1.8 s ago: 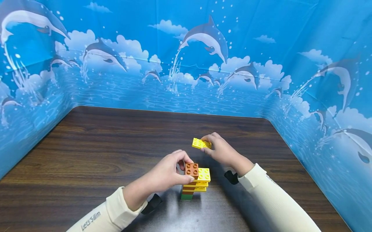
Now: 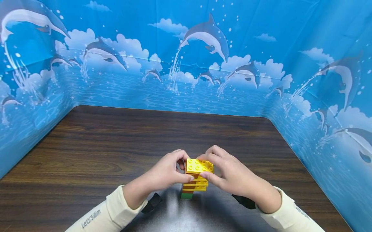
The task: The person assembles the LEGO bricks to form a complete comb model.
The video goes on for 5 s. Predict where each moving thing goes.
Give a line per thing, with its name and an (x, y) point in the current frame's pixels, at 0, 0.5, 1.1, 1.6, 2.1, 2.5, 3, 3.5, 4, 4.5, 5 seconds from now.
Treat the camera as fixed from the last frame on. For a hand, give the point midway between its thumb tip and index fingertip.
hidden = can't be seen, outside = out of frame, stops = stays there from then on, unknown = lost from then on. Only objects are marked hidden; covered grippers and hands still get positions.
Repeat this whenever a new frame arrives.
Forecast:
flat yellow 2x4 LEGO plate: (200, 166) (199, 167) (199, 167) (199, 167) (199, 167) (199, 167) (199, 168) (198, 167) (198, 168) (197, 158) (194, 146)
green, brown and yellow LEGO comb model: (193, 182) (193, 183) (192, 183) (192, 183) (193, 183) (193, 182) (193, 182) (192, 182) (192, 182) (191, 177) (189, 170)
left hand: (187, 173) (188, 173) (189, 168) (188, 169) (188, 168) (186, 167) (178, 172) (181, 179) (182, 179) (181, 173) (179, 165)
right hand: (195, 169) (194, 170) (194, 170) (194, 170) (194, 169) (197, 165) (207, 171) (201, 182) (198, 184) (197, 179) (197, 169)

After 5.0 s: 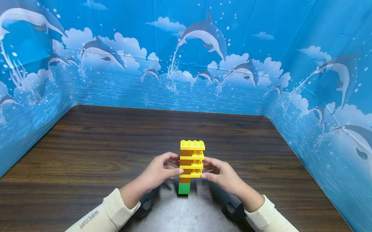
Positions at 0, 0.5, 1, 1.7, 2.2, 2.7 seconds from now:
flat yellow 2x4 LEGO plate: (192, 145) (189, 139) stops
green, brown and yellow LEGO comb model: (188, 168) (186, 163) (185, 160) stops
left hand: (178, 164) (177, 160) (175, 158) (175, 155) stops
right hand: (196, 167) (195, 162) (192, 159) stops

